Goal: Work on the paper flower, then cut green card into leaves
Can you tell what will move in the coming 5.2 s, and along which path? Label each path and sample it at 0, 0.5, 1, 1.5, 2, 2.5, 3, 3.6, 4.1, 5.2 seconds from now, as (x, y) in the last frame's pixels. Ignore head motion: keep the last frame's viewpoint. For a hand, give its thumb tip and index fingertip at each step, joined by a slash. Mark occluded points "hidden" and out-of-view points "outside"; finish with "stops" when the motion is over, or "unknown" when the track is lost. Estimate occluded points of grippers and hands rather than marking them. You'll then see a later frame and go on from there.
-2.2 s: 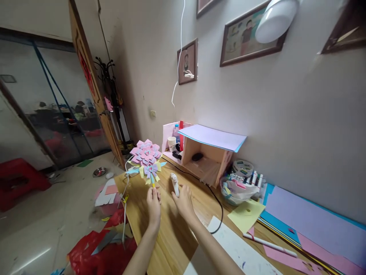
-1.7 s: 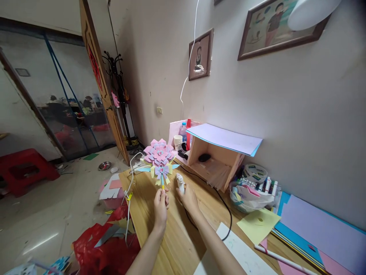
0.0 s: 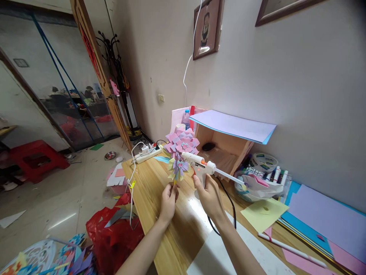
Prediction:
white hot glue gun: (202, 167) (202, 167) (201, 167) (200, 167) (202, 167) (202, 167) (227, 157) (224, 158) (226, 159) (221, 161)
right hand: (195, 176)/(198, 185) (195, 176)/(199, 187) (195, 177)/(196, 185) (195, 178)/(197, 186) (195, 178)/(196, 183) (195, 177)/(198, 184) (220, 164)/(215, 168) (218, 166)/(215, 170) (222, 166)/(218, 172) (218, 167)/(218, 178)

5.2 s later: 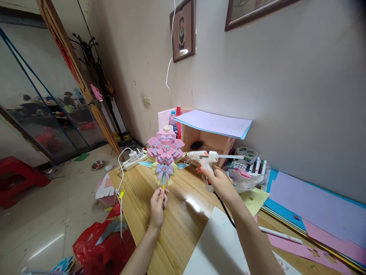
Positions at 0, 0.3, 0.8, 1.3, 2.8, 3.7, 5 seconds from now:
white hot glue gun: (206, 160) (216, 158) (199, 163) (201, 163) (213, 157) (214, 157) (218, 155)
right hand: (203, 167)/(204, 177) (211, 165)/(215, 180) (198, 172)/(200, 182) (198, 172)/(202, 183) (210, 162)/(198, 168) (210, 162)/(199, 167) (214, 160)/(202, 164)

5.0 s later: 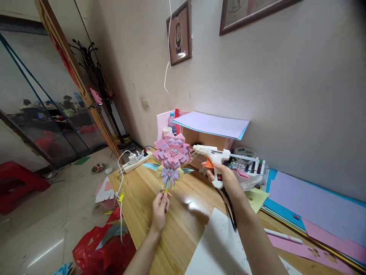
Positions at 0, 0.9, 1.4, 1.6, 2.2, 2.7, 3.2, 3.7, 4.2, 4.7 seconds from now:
pink paper flower with yellow stem: (171, 158) (169, 158) (169, 158) (169, 158) (164, 157) (153, 155) (228, 162) (264, 181) (268, 189) (277, 198)
white hot glue gun: (216, 156) (216, 157) (214, 157) (217, 157) (218, 156) (181, 182) stops
tiny pink paper cutout: (297, 218) (297, 218) (297, 218) (297, 218) (297, 218) (297, 218) (297, 218) (297, 218) (298, 209) outside
left hand: (166, 193)/(170, 196) (166, 193)/(170, 196) (166, 193)/(170, 196) (166, 193)/(171, 197) (164, 192)/(168, 195) (160, 194)/(164, 197) (223, 213)/(227, 217) (253, 225)/(255, 233) (254, 231)/(256, 242) (261, 241)/(264, 253)
right hand: (213, 161)/(201, 165) (212, 163)/(202, 167) (211, 163)/(201, 168) (214, 161)/(202, 164) (211, 162)/(204, 166) (180, 187)/(179, 186) (246, 249)/(234, 242) (316, 218)/(309, 217) (301, 213)/(303, 215) outside

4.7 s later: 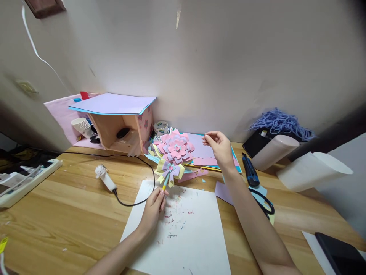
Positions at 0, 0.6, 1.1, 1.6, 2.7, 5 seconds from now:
pink paper flower with yellow stem: (172, 155) (179, 162) (179, 163) (178, 163) (178, 163) hidden
tiny pink paper cutout: (204, 137) (182, 157) (181, 158) (182, 159) hidden hidden
left hand: (164, 190)/(168, 197) (169, 196)/(174, 202) (169, 196)/(174, 203) (169, 196)/(174, 203) (170, 197)/(175, 204) (186, 217)/(191, 209)
right hand: (205, 136)/(206, 136) (186, 157)/(181, 159) (186, 159)/(181, 159) (186, 160)/(182, 161) (187, 162)/(185, 165) unknown

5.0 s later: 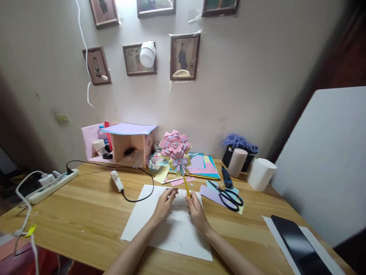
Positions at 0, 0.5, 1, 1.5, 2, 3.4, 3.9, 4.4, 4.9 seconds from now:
pink paper strip with holes: (182, 181) (182, 181) hidden hidden hidden (187, 177) (187, 176) (156, 156) (158, 158)
left hand: (175, 191)/(179, 191) (77, 271)/(77, 263) unknown

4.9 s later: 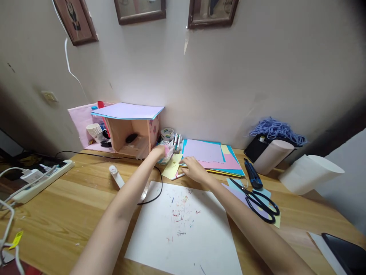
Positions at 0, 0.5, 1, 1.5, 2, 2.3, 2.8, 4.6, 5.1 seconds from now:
black scissors: (257, 202) (257, 202) (257, 202) (257, 202) (251, 195) (254, 201) (257, 203) (252, 201) (295, 193)
small lavender paper piece: (240, 196) (240, 196) (240, 196) (240, 196) (240, 196) (254, 201) (255, 205) hidden (169, 146)
left hand: (170, 151)/(167, 148) (165, 158)/(164, 160) (170, 172)/(164, 168) (178, 173)/(175, 173) (235, 197)/(232, 189) (237, 199)/(235, 188) (236, 198)/(235, 191) unknown
right hand: (183, 168)/(179, 166) (181, 157)/(177, 157) (179, 160)/(176, 160) (179, 151)/(176, 150) (266, 209)/(264, 201) (273, 217)/(268, 205) (270, 212)/(274, 210) (264, 211)/(263, 205) (301, 204)/(297, 196)

